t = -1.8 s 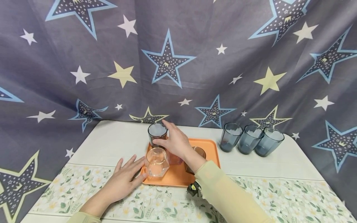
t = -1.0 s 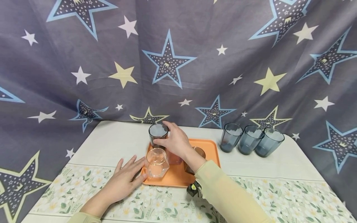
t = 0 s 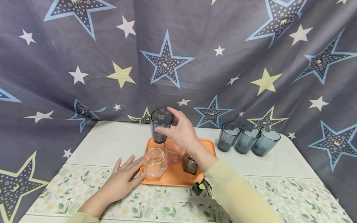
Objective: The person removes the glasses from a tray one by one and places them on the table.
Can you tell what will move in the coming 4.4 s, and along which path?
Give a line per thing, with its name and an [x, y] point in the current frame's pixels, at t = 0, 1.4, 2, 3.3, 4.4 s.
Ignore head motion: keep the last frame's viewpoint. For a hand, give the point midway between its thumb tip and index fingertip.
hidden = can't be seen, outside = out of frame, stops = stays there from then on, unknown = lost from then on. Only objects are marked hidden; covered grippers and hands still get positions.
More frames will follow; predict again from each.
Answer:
tall blue glass: [161, 125] [231, 134] [263, 145] [292, 144] [287, 143]
right hand: [158, 117] [230, 126] [263, 135] [293, 135] [289, 134]

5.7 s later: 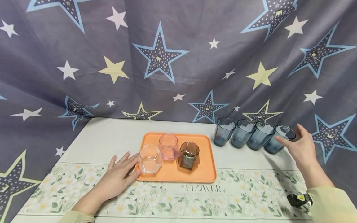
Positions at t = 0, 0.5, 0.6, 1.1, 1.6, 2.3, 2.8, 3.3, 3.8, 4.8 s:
right hand: [283, 129] [281, 123] [280, 122] [258, 120] [241, 119] [227, 121] [217, 125] [210, 129] [200, 135] [187, 146]

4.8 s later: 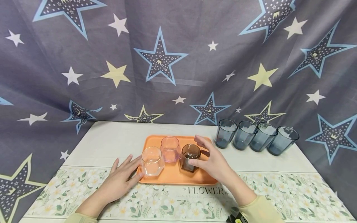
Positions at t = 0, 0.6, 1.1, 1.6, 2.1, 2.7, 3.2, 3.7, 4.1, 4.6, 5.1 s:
smoky brown faceted glass: [190, 158] [190, 158] [190, 158] [190, 158] [191, 158] [191, 158] [192, 156] [199, 153] [206, 152] [217, 151] [226, 151]
right hand: [188, 147] [186, 152] [186, 152] [186, 154] [185, 154] [185, 154] [188, 151] [193, 149] [202, 147] [213, 146] [223, 146]

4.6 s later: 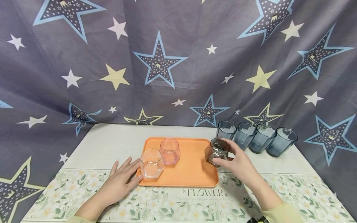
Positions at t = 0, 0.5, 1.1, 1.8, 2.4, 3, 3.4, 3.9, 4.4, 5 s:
smoky brown faceted glass: [216, 152] [225, 153] [227, 154] stops
right hand: [213, 148] [222, 147] [223, 148] [224, 149] [224, 149] [224, 150] [225, 149] [229, 144] [222, 137] [192, 137]

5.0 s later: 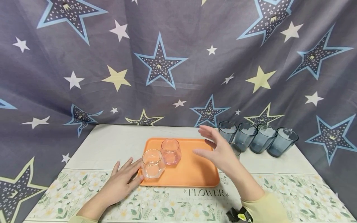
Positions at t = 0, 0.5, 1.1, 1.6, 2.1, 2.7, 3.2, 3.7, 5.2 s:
pink faceted glass: [171, 152] [171, 152] [171, 152] [171, 152] [170, 151] [171, 152] [171, 152] [172, 152] [181, 144]
right hand: [193, 137] [175, 139] [170, 141] [169, 144] [168, 147] [167, 148] [167, 149] [167, 149] [178, 142]

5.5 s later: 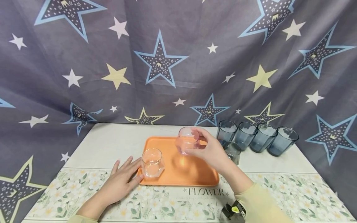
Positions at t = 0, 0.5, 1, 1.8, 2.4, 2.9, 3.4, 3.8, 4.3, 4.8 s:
pink faceted glass: [187, 141] [203, 139] [224, 136] [251, 139] [256, 146] [255, 150] [252, 154] stops
right hand: [184, 139] [200, 138] [222, 134] [250, 137] [254, 143] [253, 147] [250, 150] stops

